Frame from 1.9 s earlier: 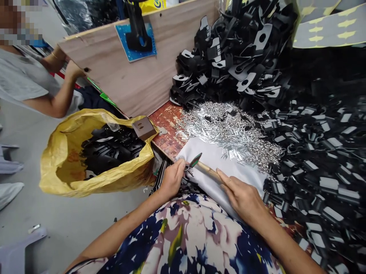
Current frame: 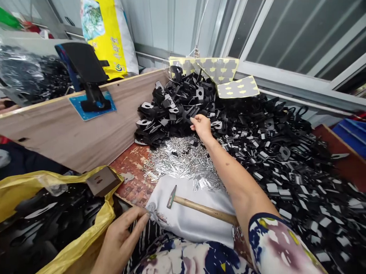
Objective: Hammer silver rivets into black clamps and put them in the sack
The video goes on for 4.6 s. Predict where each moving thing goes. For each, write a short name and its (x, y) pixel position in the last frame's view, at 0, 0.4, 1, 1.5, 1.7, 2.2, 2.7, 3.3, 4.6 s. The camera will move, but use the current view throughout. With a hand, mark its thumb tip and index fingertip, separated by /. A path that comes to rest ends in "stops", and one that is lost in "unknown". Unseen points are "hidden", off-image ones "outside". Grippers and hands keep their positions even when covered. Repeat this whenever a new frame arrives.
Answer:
black clamp with holed plate: (189, 120) (179, 194) (179, 200) (195, 196) (193, 196) (186, 198) (184, 200) (186, 201) (183, 206)
small black clamp lever: hidden hidden (248, 153) (195, 199) (192, 201) (184, 206) (182, 205) (183, 205) hidden
left hand: (150, 215)/(149, 219) (178, 194)/(177, 191) (176, 204)/(173, 207) (198, 202)/(199, 203) (194, 203)/(196, 205) (187, 211)/(186, 211) (186, 209)/(182, 209) (185, 209)/(181, 208) (186, 216)/(176, 228)

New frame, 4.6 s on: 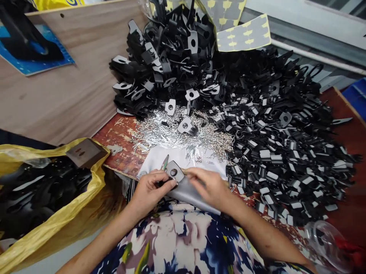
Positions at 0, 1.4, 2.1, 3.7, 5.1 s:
wooden-handled hammer: (188, 173) hidden hidden (175, 184) (196, 181)
black clamp with holed plate: (173, 173) (158, 172) (165, 163) (155, 186) outside
black clamp with holed plate: (186, 126) (186, 126) (186, 126) (186, 126) (195, 126)
left hand: (176, 181)/(166, 192) (159, 163)/(162, 170) (162, 162)/(158, 171) (150, 180)/(159, 183) outside
right hand: (194, 179)/(186, 173) (168, 169)/(162, 172) (161, 174)/(158, 179) (195, 190)/(184, 177) (196, 137)/(193, 135)

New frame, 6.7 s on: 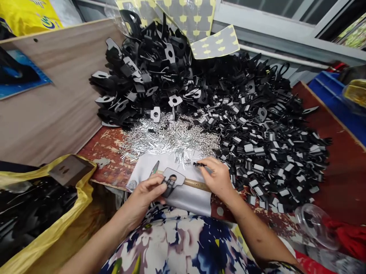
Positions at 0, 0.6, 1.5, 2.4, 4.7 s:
wooden-handled hammer: (189, 183) (189, 183) (189, 183) (189, 183) (161, 179)
black clamp with holed plate: (172, 180) (173, 174) (161, 170) (174, 173) (125, 195)
small black clamp lever: (198, 165) (174, 171) (160, 177) hidden hidden
left hand: (169, 184)/(168, 187) (173, 178)/(176, 180) (161, 180)/(163, 182) (181, 186)/(177, 193) (138, 198)/(143, 185)
right hand: (201, 166)/(195, 164) (180, 168)/(172, 166) (190, 157)/(184, 157) (180, 178)/(183, 183) (167, 189)/(159, 179)

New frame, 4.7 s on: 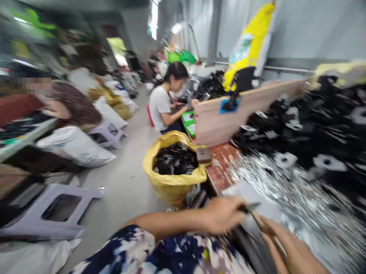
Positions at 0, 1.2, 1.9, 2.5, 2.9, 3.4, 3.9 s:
wooden-handled hammer: (262, 225) (275, 231) (318, 261) stops
black clamp with holed plate: (244, 208) (238, 212) (191, 164) hidden hidden hidden hidden
black clamp with holed plate: (284, 160) (284, 160) (284, 160) (273, 174) (249, 205) (246, 199) (247, 200)
small black clamp lever: hidden hidden hidden hidden (274, 170) (328, 207) (332, 245)
left hand: (247, 220)/(250, 213) (236, 202)/(237, 213) (190, 161)/(190, 162) (241, 201)/(241, 182) (251, 215)/(243, 215) (243, 200)/(242, 204) (247, 196)/(243, 197)
right hand: (270, 244)/(266, 225) outside/(281, 240) (289, 225)/(284, 217) (286, 177)/(282, 165) (275, 175)/(272, 171) (331, 202)/(318, 198) (331, 247)/(326, 236)

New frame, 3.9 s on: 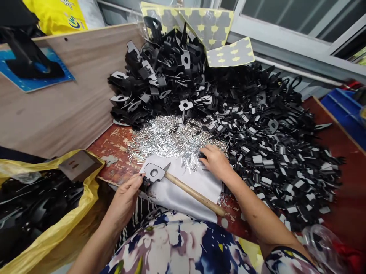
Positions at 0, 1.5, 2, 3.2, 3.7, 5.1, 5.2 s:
black clamp with holed plate: (152, 174) (190, 197) (187, 196) (170, 193) (173, 191) stops
small black clamp lever: (202, 155) (192, 193) (185, 201) (166, 197) (169, 195) (170, 198) (171, 198)
left hand: (144, 177)/(147, 176) (194, 202)/(194, 201) (188, 205)/(186, 206) (169, 200)/(165, 200) (172, 198)/(168, 198) (172, 201)/(168, 201) (172, 201)/(168, 202)
right hand: (202, 157)/(199, 153) (198, 192)/(192, 190) (190, 206)/(182, 199) (211, 154)/(207, 152) (208, 171)/(208, 172) (218, 165)/(213, 166) (221, 164)/(216, 165)

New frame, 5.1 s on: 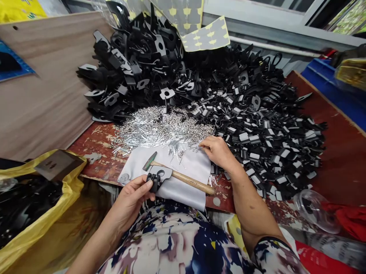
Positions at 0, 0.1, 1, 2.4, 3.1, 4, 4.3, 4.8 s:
black clamp with holed plate: (158, 177) (159, 177) (158, 176) (156, 177) (155, 163) (143, 176) (140, 173) (131, 177)
small black clamp lever: (154, 181) (155, 181) (154, 181) (152, 182) hidden (135, 184) (130, 183) (130, 186)
silver rivet: hidden hidden hidden hidden hidden hidden (159, 166) (135, 177)
left hand: (155, 183)/(153, 185) (155, 183)/(153, 186) (154, 183)/(153, 184) (151, 183)/(149, 188) (166, 187)/(160, 186) (137, 179)/(138, 185) (121, 170)/(136, 177) (128, 172)/(136, 179)
right hand: (205, 147)/(200, 149) (207, 146)/(203, 147) (191, 149)/(185, 144) (202, 138)/(199, 138) (175, 180)/(174, 183) (189, 161)/(184, 163) (174, 167)/(158, 170) (143, 178)/(134, 182)

